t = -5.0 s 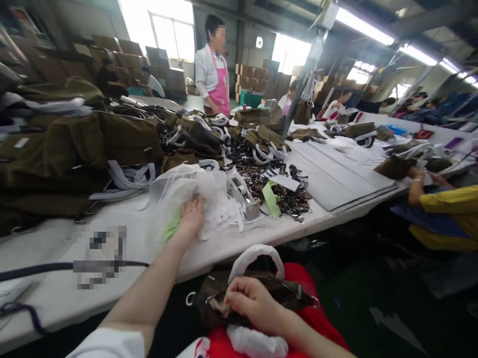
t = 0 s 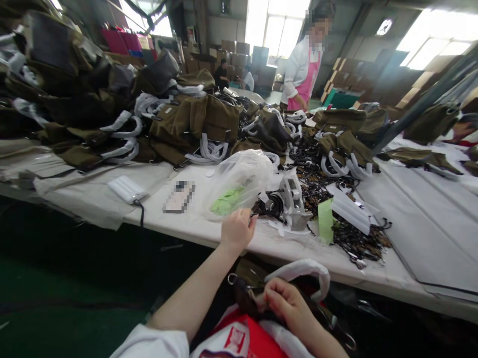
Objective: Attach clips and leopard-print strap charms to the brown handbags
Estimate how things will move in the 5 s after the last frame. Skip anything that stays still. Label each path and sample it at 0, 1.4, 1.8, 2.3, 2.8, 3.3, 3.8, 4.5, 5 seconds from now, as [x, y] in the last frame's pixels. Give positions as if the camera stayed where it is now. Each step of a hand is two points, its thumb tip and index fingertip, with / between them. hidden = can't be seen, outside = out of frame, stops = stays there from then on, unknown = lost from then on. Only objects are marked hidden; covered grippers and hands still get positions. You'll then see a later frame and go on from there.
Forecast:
brown handbag with white-wrapped handles: [273, 293] [266, 283] [265, 285] [266, 281] [270, 290] [271, 292] [272, 292] [269, 292] [277, 290]
coiled dark strap with clips: [269, 207] [270, 222] [271, 221] [271, 223] [272, 231] stops
left hand: [253, 217]/[246, 214] [256, 249]/[256, 243] [253, 245]/[252, 241] [258, 245]/[254, 248] [271, 260]/[265, 260] [273, 268]/[269, 271] [271, 269]/[269, 274] [267, 252]/[267, 255] [266, 229]/[262, 222]
right hand: [264, 290]/[265, 304] [259, 256]/[260, 263] [261, 259]/[261, 266] [265, 258]/[265, 254] [276, 266]/[270, 269] [275, 274]/[269, 275] [273, 275]/[265, 275] [274, 269]/[268, 273] [298, 317]/[287, 316]

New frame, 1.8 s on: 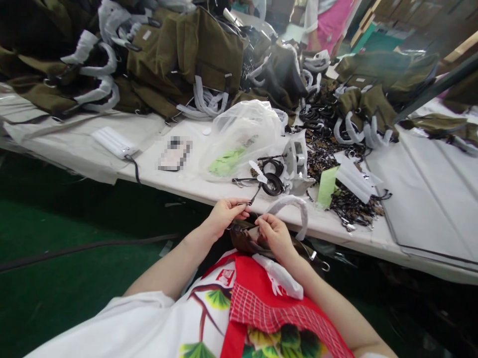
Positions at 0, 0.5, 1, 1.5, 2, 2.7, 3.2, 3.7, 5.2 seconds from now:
brown handbag with white-wrapped handles: [260, 241] [261, 237] [264, 245] [265, 247] [266, 247] [263, 246] [270, 244] [254, 249] [259, 228]
coiled dark strap with clips: [272, 185] [272, 187] [272, 194] [271, 195] [270, 195] [269, 196] [270, 196] [272, 230] hidden
left hand: [250, 207]/[250, 202] [256, 207]/[251, 209] [268, 220]/[262, 220] [269, 228]/[265, 230] [267, 229]/[264, 233] [265, 213]/[264, 216] [266, 193]/[261, 185] [261, 218]/[258, 215] [246, 236]/[254, 225]
right hand: [258, 220]/[257, 225] [261, 218]/[262, 215] [272, 226]/[266, 228] [270, 232]/[264, 233] [268, 234]/[261, 233] [270, 229]/[263, 232] [286, 265]/[276, 263] [254, 241]/[252, 227] [269, 227]/[268, 227]

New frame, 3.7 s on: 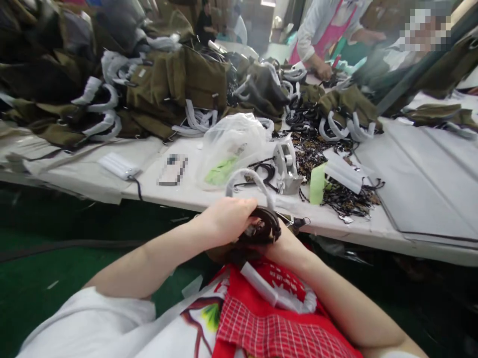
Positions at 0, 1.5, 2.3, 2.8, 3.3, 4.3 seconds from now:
brown handbag with white-wrapped handles: [250, 247] [253, 230] [253, 232] [251, 229] [244, 225] [245, 225]
leopard-print charm with cord and ring: hidden hidden [340, 188] [355, 169] [353, 204] [298, 248]
left hand: [251, 216]/[249, 214] [243, 236]/[250, 226] [243, 204]/[236, 210] [235, 204]/[221, 188] [301, 242]/[303, 211] [292, 249]/[290, 248]
right hand: [248, 239]/[245, 226] [264, 226]/[264, 226] [331, 182]/[329, 181] [354, 160]/[351, 169] [375, 192]/[368, 210] [317, 249]/[314, 239]

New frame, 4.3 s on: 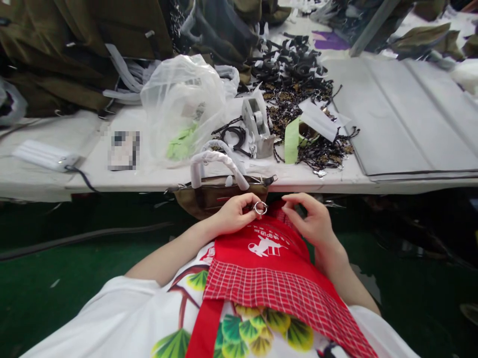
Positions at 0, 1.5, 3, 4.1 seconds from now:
leopard-print charm with cord and ring: [267, 211] [252, 209] [251, 217] [242, 211]
left hand: [261, 213]/[260, 212] [255, 199]/[252, 202] [246, 182]/[243, 181] [231, 193]/[229, 201]
right hand: [285, 208]/[282, 199] [258, 204]/[258, 199] [245, 201]/[247, 207] [241, 192]/[241, 199]

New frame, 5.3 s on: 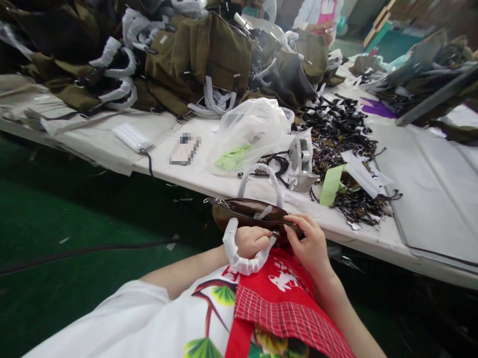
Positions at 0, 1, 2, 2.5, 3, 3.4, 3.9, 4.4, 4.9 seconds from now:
brown handbag with white-wrapped handles: [250, 219] [258, 224] [253, 209] [253, 208] [253, 207] [267, 209] stops
brown handbag with white-wrapped handles: hidden [251, 93] [251, 93] [253, 98] [255, 29] outside [261, 213] [261, 227] [259, 230]
left hand: [268, 242]/[271, 242] [233, 215]/[228, 206] [229, 92]/[226, 95] [241, 102]/[236, 101] [230, 25]/[230, 41] [206, 120]/[195, 130] [220, 227]/[213, 225] [230, 231]/[221, 216] [237, 195]/[240, 192]
right hand: [289, 228]/[284, 220] [289, 208]/[288, 211] [281, 206]/[279, 195] unknown

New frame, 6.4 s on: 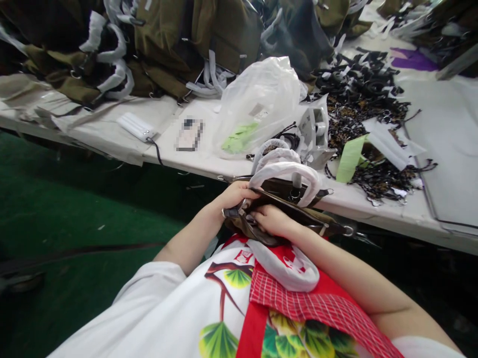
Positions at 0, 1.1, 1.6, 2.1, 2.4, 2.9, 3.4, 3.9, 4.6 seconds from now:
brown handbag with white-wrapped handles: [273, 219] [284, 222] [276, 216] [272, 215] [273, 218] [261, 213] [259, 211] [271, 218] [255, 218]
left hand: [262, 198]/[263, 193] [293, 214]/[295, 211] [279, 200]/[283, 197] [272, 199]/[276, 194] [270, 198]/[274, 194] [252, 191]/[251, 189] [247, 188]/[244, 187] [244, 200]/[252, 200] [240, 199]/[246, 198]
right hand: [250, 217]/[251, 223] [303, 210]/[305, 212] [300, 210]/[303, 213] [283, 213]/[279, 215] [271, 216]/[266, 213] [286, 211]/[283, 213] [349, 194]/[342, 200] [350, 168]/[352, 168] [232, 138]/[232, 135]

